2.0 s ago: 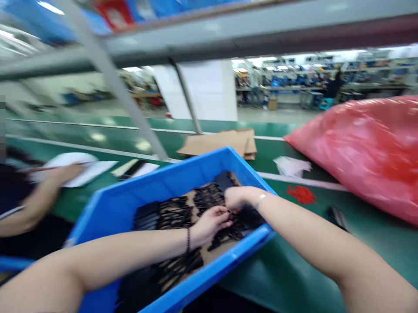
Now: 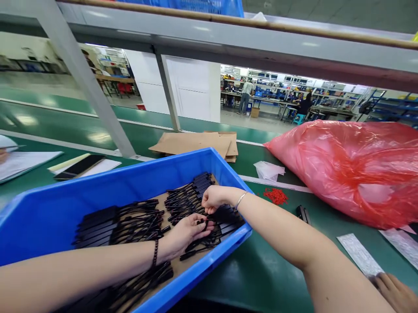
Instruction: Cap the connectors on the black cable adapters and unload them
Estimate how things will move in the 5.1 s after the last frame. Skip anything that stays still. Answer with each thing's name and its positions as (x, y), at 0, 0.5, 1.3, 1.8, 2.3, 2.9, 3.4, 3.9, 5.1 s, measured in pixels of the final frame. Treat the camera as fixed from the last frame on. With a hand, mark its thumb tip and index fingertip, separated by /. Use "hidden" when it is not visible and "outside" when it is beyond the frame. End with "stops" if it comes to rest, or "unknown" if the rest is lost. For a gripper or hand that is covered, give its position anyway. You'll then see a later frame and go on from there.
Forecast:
left hand: (210, 223)/(208, 218) (207, 220)/(206, 219) (205, 217)/(205, 217) (207, 217)/(207, 214) (209, 221)/(207, 217) (208, 220)/(208, 217) (205, 224)/(205, 218) (207, 220)/(205, 219) (212, 224)/(209, 224)
right hand: (208, 208)/(205, 208) (210, 207)/(207, 211) (209, 213)/(209, 216) (204, 210)/(212, 210) (279, 189)/(279, 189) (262, 189)/(264, 190) (207, 201)/(207, 202) (207, 214)/(210, 217) (214, 197)/(216, 198)

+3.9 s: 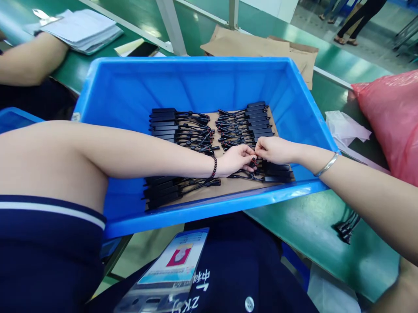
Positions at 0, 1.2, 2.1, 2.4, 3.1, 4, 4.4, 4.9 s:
bunch of black cable adapters: (167, 118) (167, 118) (164, 126) (170, 124) (172, 120) (184, 124) (188, 96) (197, 78)
left hand: (255, 159)/(254, 157) (261, 165)/(258, 164) (169, 129)/(174, 113) (169, 129)/(175, 113) (176, 131)/(172, 114) (187, 135)/(184, 116) (192, 113)/(185, 85) (207, 103)/(198, 71)
right hand: (257, 153)/(258, 157) (270, 139)/(269, 141) (248, 121)/(251, 118) (238, 127)/(238, 122) (242, 126)/(244, 122) (244, 120)/(244, 118) (248, 87)/(243, 76) (250, 50)/(255, 38)

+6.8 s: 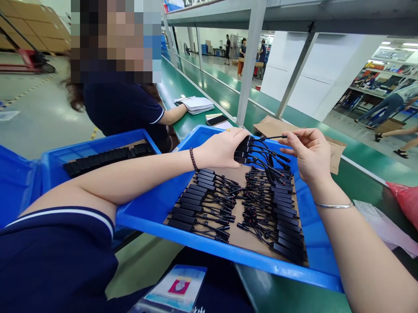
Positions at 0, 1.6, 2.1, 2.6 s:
bunch of black cable adapters: (245, 150) (246, 146) (232, 117) (239, 119)
left hand: (241, 161)/(251, 138) (262, 158)/(266, 119) (246, 123)/(258, 92) (246, 120)/(257, 129)
right hand: (290, 134)/(295, 132) (228, 167)/(253, 135) (251, 155)/(249, 159) (241, 184)/(235, 167)

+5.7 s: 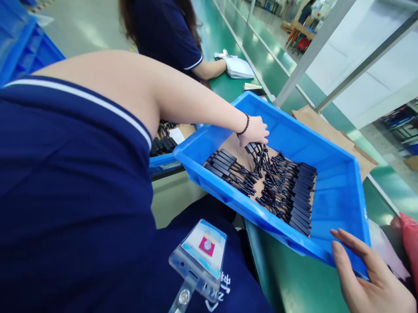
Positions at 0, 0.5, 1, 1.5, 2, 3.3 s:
bunch of black cable adapters: (256, 148) (352, 140) (348, 144) (329, 160) (351, 102) (337, 105)
left hand: (245, 145)/(262, 145) (357, 140)/(382, 132) (362, 153)/(377, 137) (364, 156)/(368, 156) (353, 122)/(371, 98) (349, 116)/(355, 115)

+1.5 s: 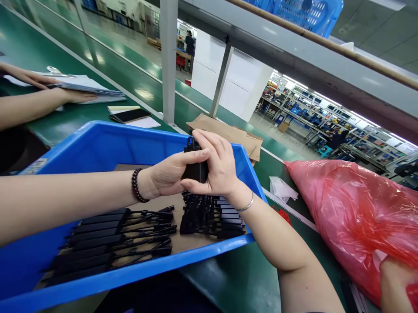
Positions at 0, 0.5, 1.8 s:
bunch of black cable adapters: (195, 165) (177, 113) (165, 118)
left hand: (210, 152)/(218, 149) (186, 129)/(191, 106) (179, 126)/(189, 122)
right hand: (172, 183)/(189, 132) (213, 139)/(208, 130) (183, 173)/(198, 135)

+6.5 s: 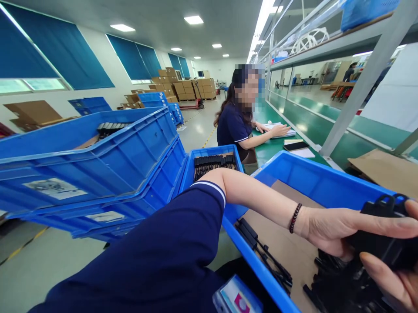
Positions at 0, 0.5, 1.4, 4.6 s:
bunch of black cable adapters: (383, 235) (372, 182) (356, 173) hidden
left hand: (417, 236)/outside (383, 198)/(379, 191) (345, 151)/(391, 160) unknown

